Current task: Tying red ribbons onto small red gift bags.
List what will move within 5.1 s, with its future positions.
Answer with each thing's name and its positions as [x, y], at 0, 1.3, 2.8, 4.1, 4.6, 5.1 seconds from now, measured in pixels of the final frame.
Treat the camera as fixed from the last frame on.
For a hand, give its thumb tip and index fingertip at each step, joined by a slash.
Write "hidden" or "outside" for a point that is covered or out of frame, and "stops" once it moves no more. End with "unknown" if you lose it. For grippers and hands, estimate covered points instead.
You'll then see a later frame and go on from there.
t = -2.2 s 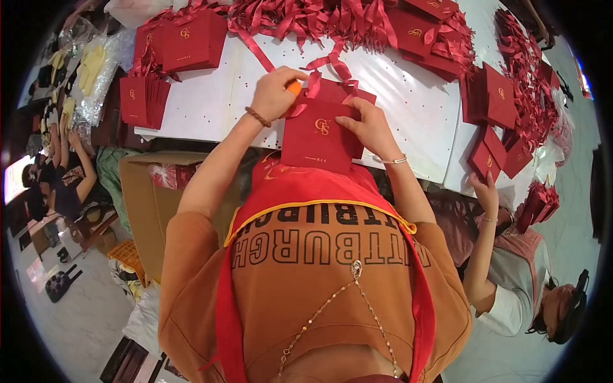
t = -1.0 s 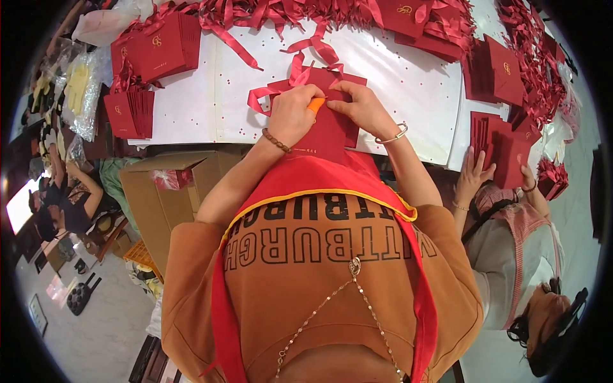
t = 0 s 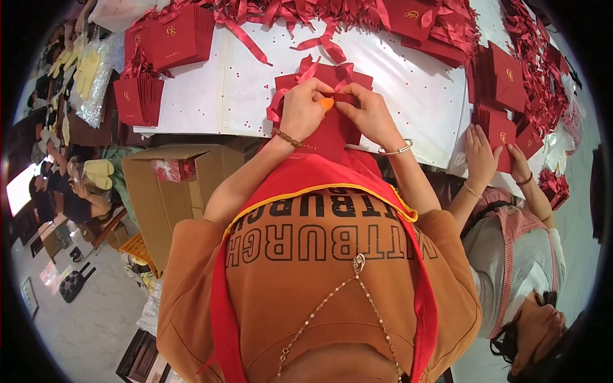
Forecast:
red gift bag with gold logo: [316, 132] [303, 134] [302, 126] [411, 107] [406, 110] [406, 110]
red gift bag with gold logo: [324, 74] [324, 74] [324, 74] [324, 74] [318, 114] [317, 116]
red satin ribbon: [275, 106] [280, 118] [291, 110] [424, 83] [431, 98] [431, 98]
red satin ribbon: [247, 41] [247, 41] [247, 41] [247, 41] [237, 33] [244, 55]
left hand: [329, 101]/[329, 93] [324, 89]/[320, 90] [332, 72]/[325, 81] [282, 66]/[279, 55] [274, 60]/[277, 54] [267, 104]/[269, 96]
right hand: [339, 104]/[340, 91] [331, 111]/[328, 100] [326, 107]/[329, 90] [435, 93]/[439, 88] [317, 98]/[325, 73] [316, 104]/[326, 80]

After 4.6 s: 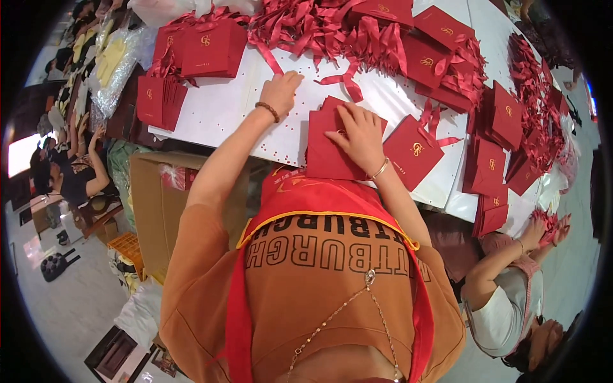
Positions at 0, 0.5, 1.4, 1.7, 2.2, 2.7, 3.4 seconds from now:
red satin ribbon: [268, 56] [271, 79] [262, 98] [264, 87] [272, 98] [271, 90] [274, 96]
left hand: [296, 88]/[300, 82] [284, 129]/[287, 122] [270, 145]/[270, 142] [299, 115]/[301, 110] [327, 126]/[328, 115] [303, 113]/[305, 110] [321, 118]/[323, 112]
right hand: [333, 131]/[344, 108] [331, 136]/[344, 115] [336, 133]/[347, 119] [326, 127]/[332, 110] [331, 126]/[331, 121] [336, 127]/[339, 113] [332, 128]/[330, 115]

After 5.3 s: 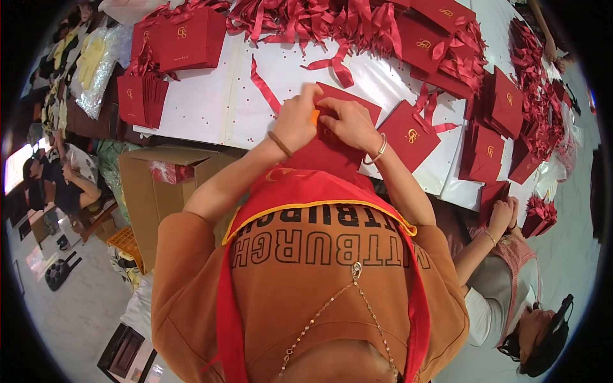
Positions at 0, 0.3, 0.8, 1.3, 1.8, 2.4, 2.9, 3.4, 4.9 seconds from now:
red satin ribbon: [265, 90] [264, 88] [262, 88] [256, 85] [283, 114] [296, 99] [297, 100] [267, 86] [256, 104]
left hand: [316, 109]/[318, 89] [319, 114]/[319, 96] [316, 112]/[318, 107] [314, 110]/[306, 103] [319, 112]/[316, 115] [283, 73]/[265, 81] [286, 83]/[276, 82] [249, 47]/[242, 44] [200, 80]/[203, 71]
right hand: [324, 119]/[320, 105] [327, 115]/[325, 103] [325, 118]/[324, 107] [323, 121]/[328, 109] [322, 126]/[328, 116] [321, 121]/[327, 110] [319, 121]/[326, 110] [317, 121]/[323, 107] [344, 128]/[352, 116]

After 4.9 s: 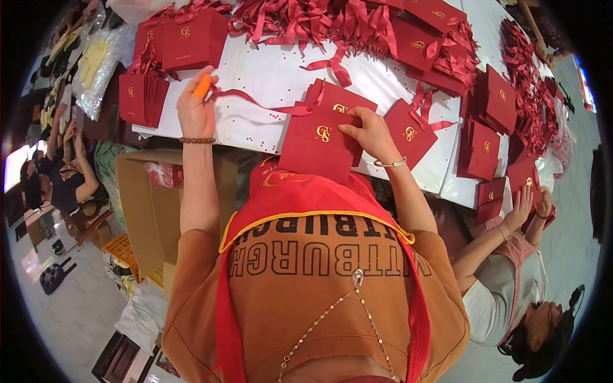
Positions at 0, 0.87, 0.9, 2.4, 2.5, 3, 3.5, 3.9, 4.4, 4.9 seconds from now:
red gift bag with gold logo: [319, 143] [323, 151] [324, 151] [304, 145] [303, 145] [304, 137] [310, 146] [340, 134] [339, 141] [336, 139]
red satin ribbon: [257, 101] [280, 122] [281, 123] [286, 139] [286, 142] [283, 135] [338, 87] [342, 84] [353, 93] [347, 85]
red satin ribbon: [333, 63] [333, 63] [333, 63] [333, 63] [333, 63] [333, 63] [333, 63] [333, 63] [311, 68] [269, 80]
left hand: [203, 76]/[207, 67] [328, 122]/[332, 116] [329, 122]/[332, 116] [324, 101]/[321, 105] [323, 89]/[319, 95] [332, 76]/[330, 82] [321, 86]/[335, 93] [316, 92]/[315, 90] [305, 46]/[305, 43] [270, 92]/[268, 81]
right hand: [343, 126]/[350, 115] [339, 126]/[343, 111] [339, 126]/[343, 111] [330, 126]/[335, 113] [330, 127]/[334, 114] [330, 125]/[333, 115] [351, 135]/[359, 122] [370, 112]/[379, 89] [361, 119]/[371, 109] [334, 119]/[340, 103]

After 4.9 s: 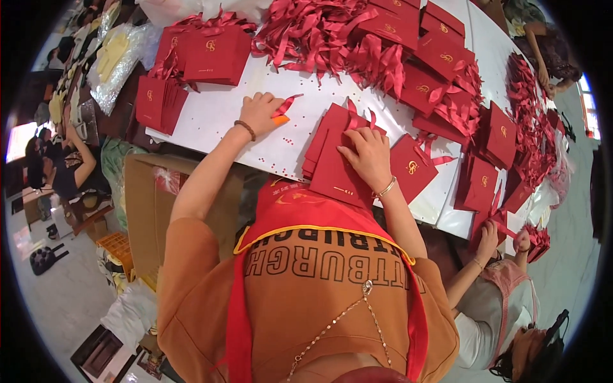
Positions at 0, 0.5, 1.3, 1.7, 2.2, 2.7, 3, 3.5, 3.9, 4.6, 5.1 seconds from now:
red gift bag with gold logo: [343, 168] [347, 171] [342, 172] [341, 174] [341, 173] [339, 177] [338, 179] [336, 179] [334, 177] [335, 173] [337, 171]
red satin ribbon: [284, 105] [288, 113] [293, 135] [295, 134] [295, 136] [300, 138] [300, 146] [299, 159] stops
left hand: [284, 116]/[283, 104] [306, 104]/[306, 104] [331, 143]/[332, 139] [330, 144]/[331, 141] [331, 143]/[332, 140] [332, 147]/[336, 141] [332, 144]/[324, 134] [330, 145]/[323, 143] [327, 146]/[328, 150] [318, 115]/[321, 109] [267, 171]/[279, 139]
right hand: [343, 148]/[350, 134] [347, 149]/[352, 134] [341, 149]/[344, 135] [340, 152]/[342, 136] [341, 150]/[342, 135] [338, 153]/[340, 143] [336, 155]/[344, 142] [333, 159]/[338, 146] [334, 157]/[338, 147] [336, 152]/[338, 138] [338, 144]/[341, 132]

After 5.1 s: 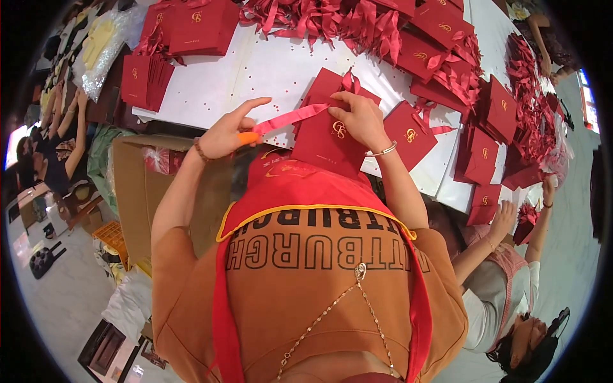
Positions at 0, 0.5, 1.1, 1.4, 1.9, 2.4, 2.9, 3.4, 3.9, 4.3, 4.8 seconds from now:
red gift bag with gold logo: [331, 138] [328, 139] [321, 137] [320, 135] [324, 144] [323, 145] [324, 144] [324, 144] [323, 150] [320, 143] [318, 139]
red satin ribbon: [350, 83] [347, 85] [328, 83] [333, 84] [334, 83] [335, 84] [336, 83] [336, 81] [336, 82] [336, 81] hidden
red satin ribbon: [285, 119] [277, 75] [301, 112] [298, 108] [286, 124] [280, 126] [282, 124] [282, 125] [287, 128] [288, 143] [299, 140]
left hand: [256, 138]/[269, 105] [234, 56]/[253, 37] [308, 99]/[310, 97] [308, 82]/[311, 81] [339, 117]/[338, 111] [338, 117]/[339, 112] [340, 115]/[342, 111] [339, 116]/[342, 109] [341, 117]/[344, 109] [335, 112]/[328, 112] [347, 84]/[341, 91]
right hand: [332, 109]/[335, 97] [327, 112]/[331, 99] [345, 123]/[353, 109] [347, 121]/[352, 111] [349, 121]/[352, 111] [348, 123]/[351, 113] [349, 124]/[348, 113] [350, 124]/[349, 115] [351, 126]/[353, 116] [344, 129]/[345, 120] [347, 130]/[350, 122]

